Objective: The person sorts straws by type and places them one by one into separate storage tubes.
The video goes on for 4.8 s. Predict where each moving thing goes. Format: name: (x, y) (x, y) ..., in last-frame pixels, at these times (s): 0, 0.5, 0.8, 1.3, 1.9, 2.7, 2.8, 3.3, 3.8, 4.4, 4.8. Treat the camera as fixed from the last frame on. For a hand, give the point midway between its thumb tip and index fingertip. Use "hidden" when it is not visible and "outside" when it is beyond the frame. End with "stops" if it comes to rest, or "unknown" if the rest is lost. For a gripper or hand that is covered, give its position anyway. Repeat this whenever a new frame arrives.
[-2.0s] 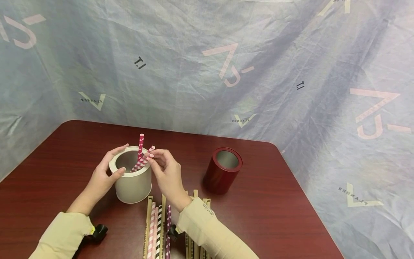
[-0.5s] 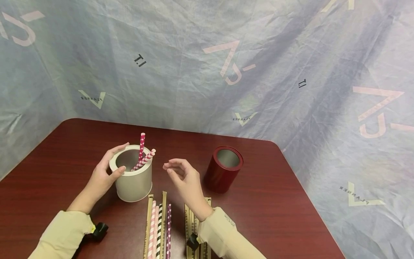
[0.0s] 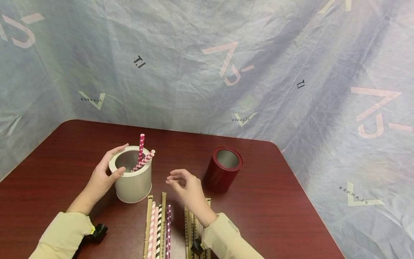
purple polka-dot straw: (168, 232) (168, 232) (168, 232) (168, 232) (168, 233) (169, 226) (171, 223) (174, 209) (178, 194) (179, 178) (176, 166)
right hand: (169, 178) (168, 195) (168, 208) (169, 228) (168, 241) (169, 224) (171, 219) (177, 198) (177, 189) (178, 177) (174, 164)

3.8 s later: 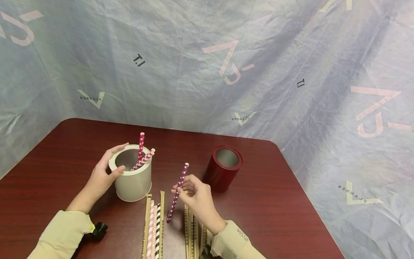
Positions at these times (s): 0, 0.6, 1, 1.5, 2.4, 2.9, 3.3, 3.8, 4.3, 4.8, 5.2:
purple polka-dot straw: (178, 193) (180, 177) (176, 165) (172, 154) (160, 153) (154, 154) (152, 155) (149, 158) (143, 160) stops
right hand: (177, 188) (178, 176) (174, 163) (173, 149) (163, 148) (155, 150) (151, 151) (150, 152) (150, 152) (153, 154) (160, 156)

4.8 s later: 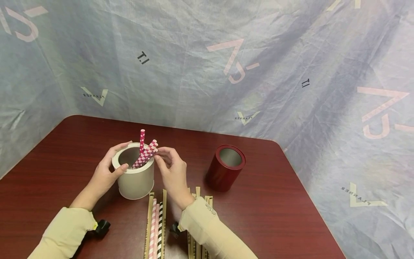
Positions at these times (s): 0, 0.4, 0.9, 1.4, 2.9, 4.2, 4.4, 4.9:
black and white striped straw: (160, 229) (160, 229) (160, 229) (160, 229) (158, 234) (166, 230) (169, 227) (172, 223)
right hand: (156, 153) (163, 155) (162, 176) (163, 200) (158, 219) (161, 220) (163, 214) (165, 206)

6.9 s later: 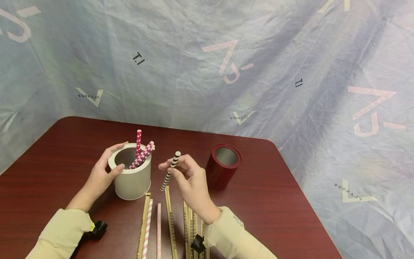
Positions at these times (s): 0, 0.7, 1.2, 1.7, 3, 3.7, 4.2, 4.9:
black and white striped straw: (170, 171) (167, 147) (156, 149) (149, 151) (145, 155) stops
right hand: (168, 167) (171, 141) (157, 141) (146, 146) (146, 152) (155, 171) (154, 190) (160, 225)

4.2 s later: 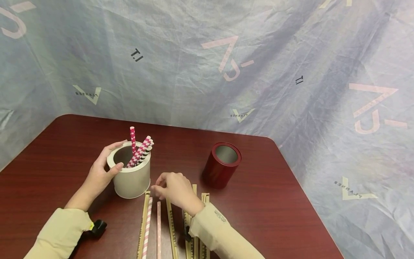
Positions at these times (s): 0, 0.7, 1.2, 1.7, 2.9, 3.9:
pale pink straw: (159, 230) (159, 230) (160, 232) (161, 227) (165, 210) (171, 178)
right hand: (154, 189) (160, 224) (157, 230) (161, 218) (164, 192) (170, 169)

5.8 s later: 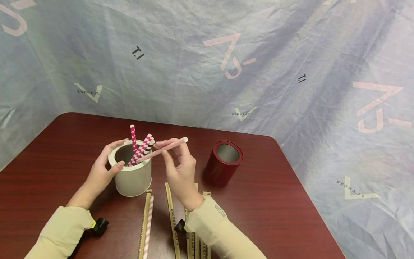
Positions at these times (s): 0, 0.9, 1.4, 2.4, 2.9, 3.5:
pale pink straw: (162, 150) (152, 151) (150, 153) (144, 157) stops
right hand: (161, 146) (146, 149) (144, 150) (144, 152) (149, 153) (153, 162)

